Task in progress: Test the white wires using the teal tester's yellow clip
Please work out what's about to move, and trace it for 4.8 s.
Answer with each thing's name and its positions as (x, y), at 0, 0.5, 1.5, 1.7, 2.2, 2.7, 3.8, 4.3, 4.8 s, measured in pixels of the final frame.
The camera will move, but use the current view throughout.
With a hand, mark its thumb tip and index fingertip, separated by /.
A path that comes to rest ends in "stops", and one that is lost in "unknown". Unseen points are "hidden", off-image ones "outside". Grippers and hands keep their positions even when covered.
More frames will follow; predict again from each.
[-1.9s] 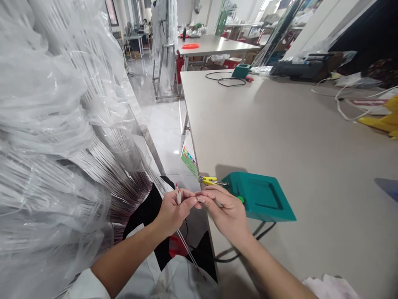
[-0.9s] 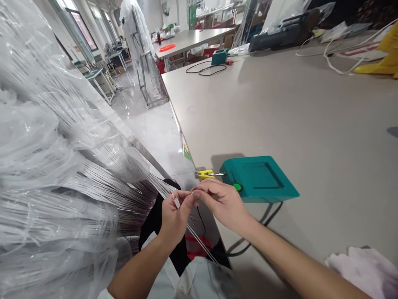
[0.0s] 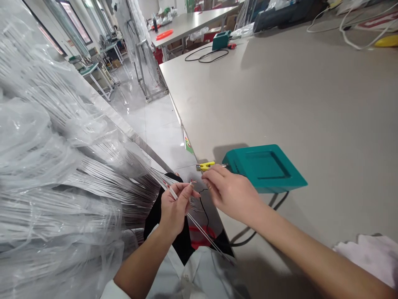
left hand: (192, 185)/(192, 189) (198, 189)/(197, 195) (189, 187)/(189, 193) (195, 190)/(194, 196) (194, 188)/(193, 194) (195, 190)/(195, 195) (190, 189)/(192, 193) (191, 188)/(193, 191) (201, 195)/(200, 201)
right hand: (206, 179)/(200, 180) (201, 183)/(196, 189) (198, 183)/(199, 190) (198, 183)/(197, 189) (199, 183)/(199, 188) (200, 180)/(201, 186) (194, 185)/(196, 195) (195, 185)/(198, 192) (199, 188)/(198, 195)

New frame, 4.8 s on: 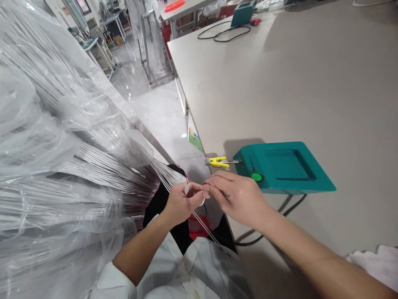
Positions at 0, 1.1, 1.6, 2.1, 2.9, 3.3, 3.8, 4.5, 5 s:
bunch of white wires: (187, 191) (188, 168) (189, 167) (191, 170) (189, 169) (184, 169) (186, 174) (186, 185) (187, 177)
yellow clip: (217, 162) (213, 162) (214, 161) (215, 162) (214, 161) (207, 158) stops
left hand: (211, 192)/(208, 198) (205, 165)/(206, 156) (204, 162)/(207, 153) (206, 164)/(206, 156) (204, 166)/(205, 157) (201, 166)/(203, 157) (204, 175)/(209, 165) (198, 180)/(206, 170) (201, 176)/(205, 166)
right hand: (209, 184)/(207, 192) (222, 166)/(221, 162) (227, 160)/(230, 167) (228, 161)/(231, 167) (226, 162)/(227, 166) (214, 163)/(212, 155) (203, 164)/(207, 177) (198, 169)/(205, 180) unknown

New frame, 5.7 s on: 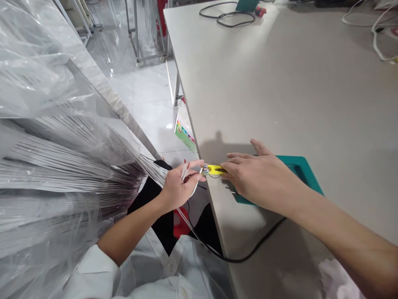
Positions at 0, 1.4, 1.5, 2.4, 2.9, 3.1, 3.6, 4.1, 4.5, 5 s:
bunch of white wires: (185, 176) (183, 176) (184, 176) (182, 178) (188, 174) (190, 174) (187, 176) (164, 188) (164, 202) (156, 193)
left hand: (200, 176)/(203, 163) (197, 176)/(199, 164) (197, 177)/(200, 164) (197, 179)/(200, 166) (198, 174)/(202, 161) (197, 175)/(204, 161) (195, 176)/(200, 164) (187, 191)/(186, 188) (189, 208)/(186, 206) (181, 191)/(180, 188)
right hand: (229, 173)/(228, 178) (219, 175)/(215, 161) (217, 173)/(213, 161) (222, 174)/(219, 167) (223, 171)/(229, 173) (223, 173)/(229, 173) (216, 174)/(213, 153) (191, 193)/(185, 185) (187, 204)/(186, 205) (183, 219)/(181, 215)

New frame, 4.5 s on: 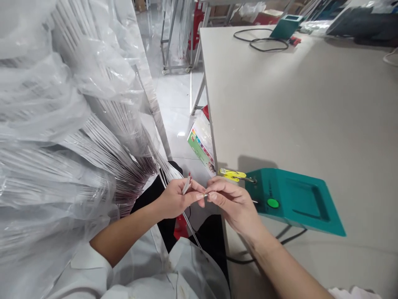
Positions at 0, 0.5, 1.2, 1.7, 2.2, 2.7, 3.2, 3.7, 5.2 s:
bunch of white wires: (185, 189) (178, 180) (201, 181) (201, 188) (182, 185) (182, 183) (189, 186) (187, 186) (189, 188)
left hand: (210, 196)/(205, 196) (204, 182)/(201, 181) (205, 184)/(207, 185) (207, 193)/(204, 198) (197, 176)/(195, 175) (204, 184)/(203, 184) (209, 189)/(207, 192) (207, 184)/(205, 189) (207, 188)/(205, 193)
right hand: (208, 194)/(206, 195) (202, 206)/(198, 204) (188, 199)/(189, 207) (206, 185)/(202, 186) (201, 188)/(198, 194) (215, 184)/(209, 180) (211, 184)/(208, 187) (211, 182)/(208, 186) (209, 185)/(205, 188)

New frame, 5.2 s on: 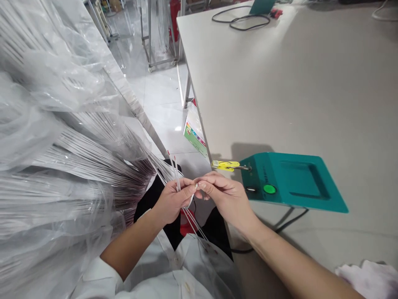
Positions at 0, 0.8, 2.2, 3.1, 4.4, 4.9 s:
right hand: (198, 182)/(196, 186) (203, 187)/(198, 188) (200, 181)/(198, 188) (199, 181)/(201, 187) (197, 181)/(200, 188) (197, 184)/(193, 178)

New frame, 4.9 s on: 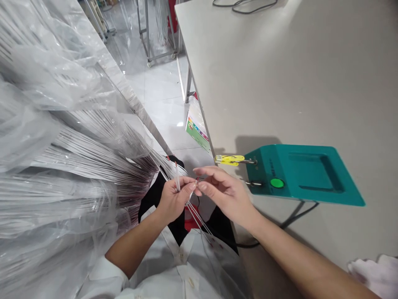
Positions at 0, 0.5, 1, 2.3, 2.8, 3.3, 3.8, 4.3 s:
bunch of white wires: (179, 188) (181, 190) (176, 186) (181, 175) (193, 164) (196, 163) (198, 165) (193, 165)
left hand: (196, 183)/(198, 190) (199, 185)/(199, 194) (192, 179)/(195, 183) (199, 175)/(201, 176) (213, 160)/(212, 150) (219, 160)/(216, 150) (220, 164)/(217, 152) (215, 164)/(213, 153)
right hand: (200, 180)/(195, 174) (203, 184)/(197, 186) (203, 180)/(198, 178) (215, 179)/(217, 188) (248, 161)/(238, 157) (244, 160)/(246, 165) (242, 161)/(244, 163) (230, 166)/(228, 149)

